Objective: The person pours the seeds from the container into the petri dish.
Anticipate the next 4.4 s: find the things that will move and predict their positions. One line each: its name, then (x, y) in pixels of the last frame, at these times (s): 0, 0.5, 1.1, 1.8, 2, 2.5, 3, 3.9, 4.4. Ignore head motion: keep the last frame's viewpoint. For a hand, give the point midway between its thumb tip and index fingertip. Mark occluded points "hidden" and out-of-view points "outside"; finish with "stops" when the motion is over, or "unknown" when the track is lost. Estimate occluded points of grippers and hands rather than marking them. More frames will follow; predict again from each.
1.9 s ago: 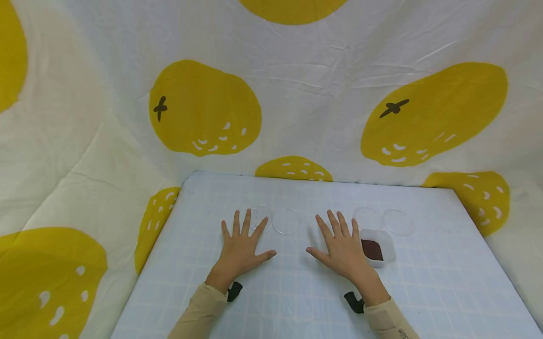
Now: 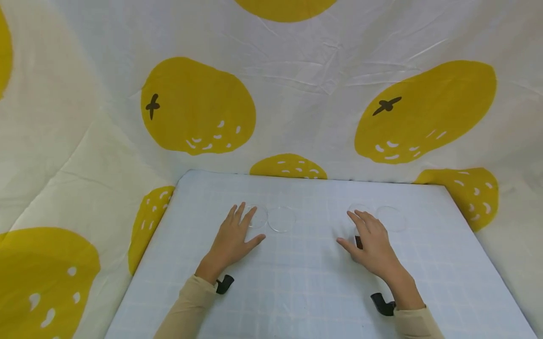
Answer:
translucent square seed container: (365, 243) (365, 243) (365, 243) (368, 241) (367, 241) (362, 234) (347, 223) (313, 210) (299, 206)
left hand: (258, 223) (251, 218) stops
right hand: (344, 230) (368, 229) (375, 239) (372, 242) (372, 243) (366, 235) (350, 225) (315, 211) (303, 205)

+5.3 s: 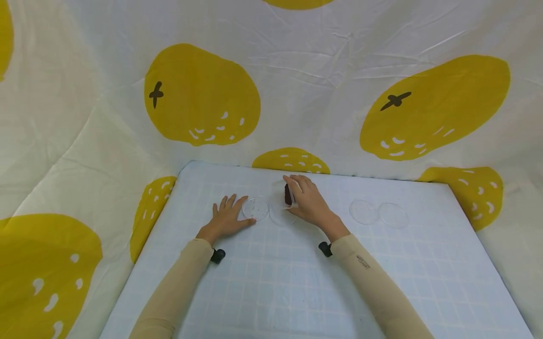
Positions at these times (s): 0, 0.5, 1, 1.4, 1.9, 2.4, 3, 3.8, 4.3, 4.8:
translucent square seed container: (283, 195) (275, 195) (269, 195) stops
right hand: (285, 195) (275, 195) (269, 195) (266, 195) (264, 195) (263, 195) (262, 196) (261, 196) (262, 195) (268, 193)

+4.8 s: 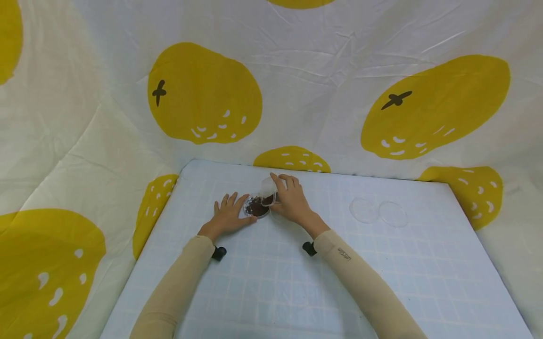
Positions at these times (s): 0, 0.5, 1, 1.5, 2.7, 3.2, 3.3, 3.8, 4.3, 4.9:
translucent square seed container: (270, 191) (277, 190) (285, 191) (294, 192) (311, 195) (339, 201) (346, 203) (374, 217) (396, 230) (398, 237)
right hand: (270, 191) (279, 190) (287, 190) (295, 191) (315, 192) (343, 201) (351, 203) (378, 218) (402, 231) (407, 237)

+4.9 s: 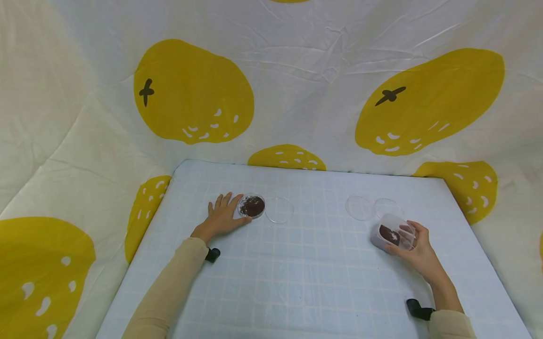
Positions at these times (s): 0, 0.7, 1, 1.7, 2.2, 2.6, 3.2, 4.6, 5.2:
right hand: (402, 235) (405, 230) (404, 221) (356, 206) (320, 197) (305, 194) (289, 198) (283, 212) (282, 212)

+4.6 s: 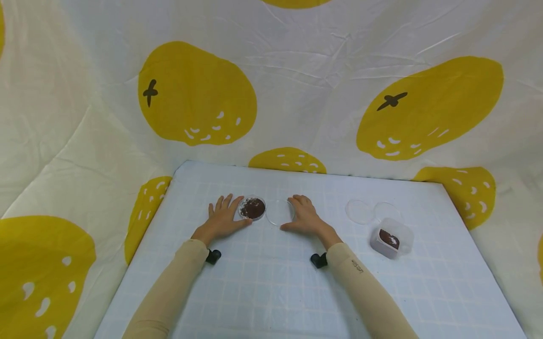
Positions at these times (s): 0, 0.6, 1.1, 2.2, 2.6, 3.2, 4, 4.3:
clear round petri dish lid: (279, 212) (279, 212) (278, 212) (278, 208) (274, 205) (267, 203) (257, 203) (255, 204)
right hand: (284, 214) (283, 214) (282, 213) (276, 205) (272, 203) (265, 202) (254, 201) (251, 203)

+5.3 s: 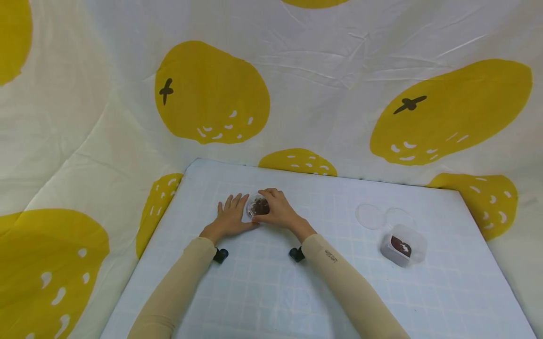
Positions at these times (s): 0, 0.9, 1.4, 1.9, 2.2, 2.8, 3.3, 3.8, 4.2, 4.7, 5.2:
right hand: (254, 206) (251, 209) (252, 210) (258, 206) (272, 205) (293, 211) (303, 217) (320, 219) (346, 219) (382, 227) (407, 236)

